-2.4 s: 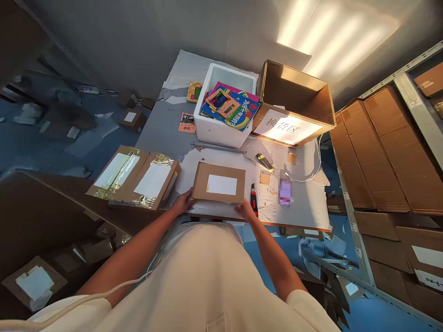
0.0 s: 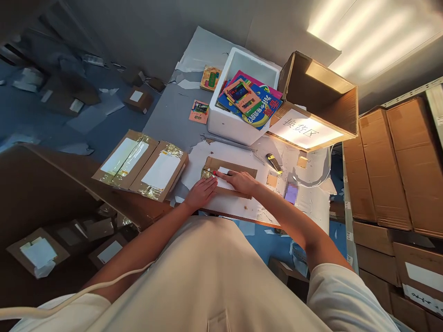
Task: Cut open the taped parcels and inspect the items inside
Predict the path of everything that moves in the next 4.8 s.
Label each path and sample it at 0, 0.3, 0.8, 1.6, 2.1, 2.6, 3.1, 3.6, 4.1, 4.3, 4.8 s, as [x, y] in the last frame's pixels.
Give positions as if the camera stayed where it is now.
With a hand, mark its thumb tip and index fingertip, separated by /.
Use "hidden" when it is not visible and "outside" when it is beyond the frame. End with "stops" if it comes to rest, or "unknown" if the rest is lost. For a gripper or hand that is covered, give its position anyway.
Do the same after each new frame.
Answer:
red and black utility knife: [226, 176] [229, 176] [243, 181] [286, 202] [283, 194] [270, 191] [269, 202] [270, 208] [267, 185] [274, 211] [269, 213]
left hand: [215, 192]/[220, 184] [215, 192]/[220, 184] [215, 192]/[220, 185] [218, 193]/[222, 186] [228, 193]/[226, 178] [231, 192]/[230, 164] [232, 192]/[229, 163] [218, 164]/[218, 159] [215, 190]/[213, 185] [218, 169]/[217, 162] [214, 157]/[212, 157]
right hand: [232, 181]/[216, 172] [234, 183]/[218, 172] [242, 186]/[227, 175] [284, 208]/[272, 193] [270, 202]/[270, 185] [263, 205]/[261, 184] [265, 216]/[259, 197] [256, 197]/[255, 196] [254, 179]/[254, 177] [256, 199]/[255, 197] [261, 199]/[256, 198]

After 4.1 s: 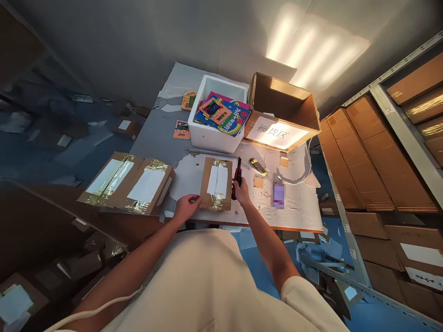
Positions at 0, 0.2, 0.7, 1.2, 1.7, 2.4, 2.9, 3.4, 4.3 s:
red and black utility knife: [237, 179] [243, 200] [243, 205] [252, 180] [242, 191] [244, 207] [243, 196] [245, 193] [246, 183]
left hand: [201, 198]/[199, 194] [201, 178]/[200, 172] [196, 167]/[196, 167] [196, 194]/[190, 181] [215, 204]/[209, 175] [216, 201]/[208, 174] unknown
right hand: [236, 181]/[236, 180] [240, 199]/[239, 199] [246, 199]/[242, 200] [249, 183]/[251, 176] [245, 204]/[242, 183] [250, 220]/[247, 201] [235, 198]/[241, 197] [238, 194]/[241, 196] [240, 184]/[244, 187]

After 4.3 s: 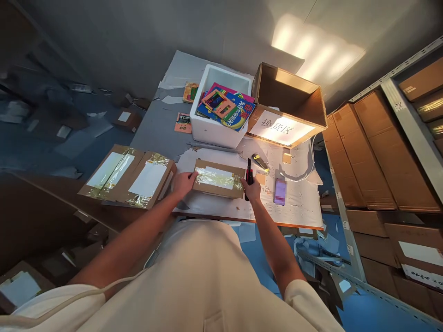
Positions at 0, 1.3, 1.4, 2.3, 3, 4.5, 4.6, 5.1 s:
red and black utility knife: [248, 179] [221, 177] [229, 179] [257, 193] [249, 195] [234, 214] [230, 213] [251, 183]
left hand: [197, 173]/[195, 180] [206, 190]/[207, 184] [206, 189]/[206, 184] [217, 191]/[214, 165] [219, 192]/[215, 166] [212, 158]/[214, 148] [215, 155]/[220, 151] [194, 175]/[193, 172]
right hand: [242, 179]/[246, 183] [224, 181]/[212, 178] [234, 183]/[224, 181] [255, 195]/[252, 182] [250, 208]/[247, 194] [233, 209]/[232, 208] [231, 209]/[229, 208] [250, 181]/[250, 180]

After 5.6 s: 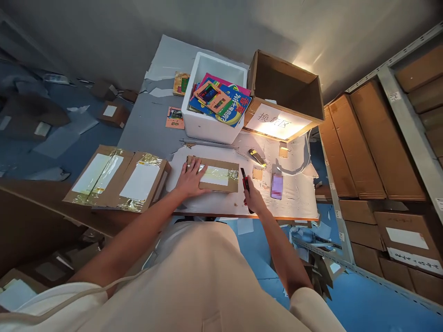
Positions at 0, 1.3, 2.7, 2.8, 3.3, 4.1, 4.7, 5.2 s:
red and black utility knife: [246, 190] [259, 195] [247, 198] stops
crumpled packing paper: hidden hidden [216, 172] [216, 172] [216, 172] [216, 172] [213, 172] [218, 161]
left hand: [209, 190]/[207, 166] [209, 191]/[206, 173] [200, 169]/[198, 151] [198, 162]/[198, 154] [205, 173]/[195, 149] [204, 195]/[194, 167] stops
right hand: [246, 191]/[249, 177] [257, 201]/[261, 192] [228, 175]/[227, 165] [228, 190]/[226, 178] [231, 205]/[225, 196] [229, 195]/[226, 189] [211, 178]/[204, 172] unknown

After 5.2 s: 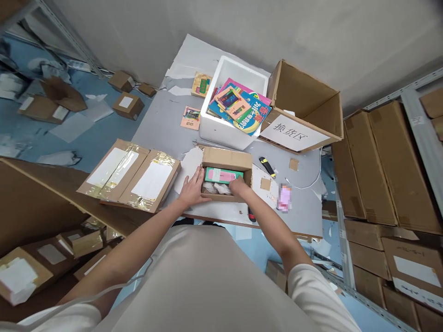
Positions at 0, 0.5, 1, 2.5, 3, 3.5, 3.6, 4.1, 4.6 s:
small cardboard parcel with white labels: [226, 175] [226, 175] [227, 175] [224, 160] stops
green and white product box: [217, 176] [221, 177] [223, 176] [221, 206] [225, 207] [223, 206] stops

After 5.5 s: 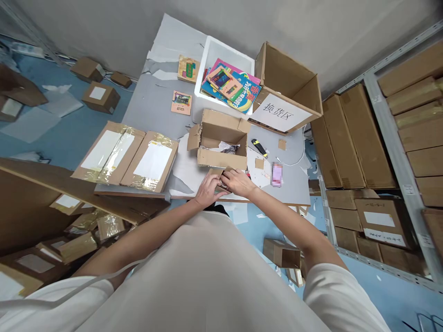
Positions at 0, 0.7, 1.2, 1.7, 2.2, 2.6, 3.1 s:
pink bottle: [224, 182] [245, 165] [241, 141] [240, 145] stops
left hand: [227, 192]/[221, 186] [225, 189]/[218, 183] [224, 169]/[222, 152] unknown
right hand: [224, 183]/[223, 181] [255, 171]/[258, 158] [272, 115]/[270, 113] [269, 115]/[266, 115] [267, 124]/[266, 116] [268, 128]/[268, 115] [257, 135]/[262, 117]

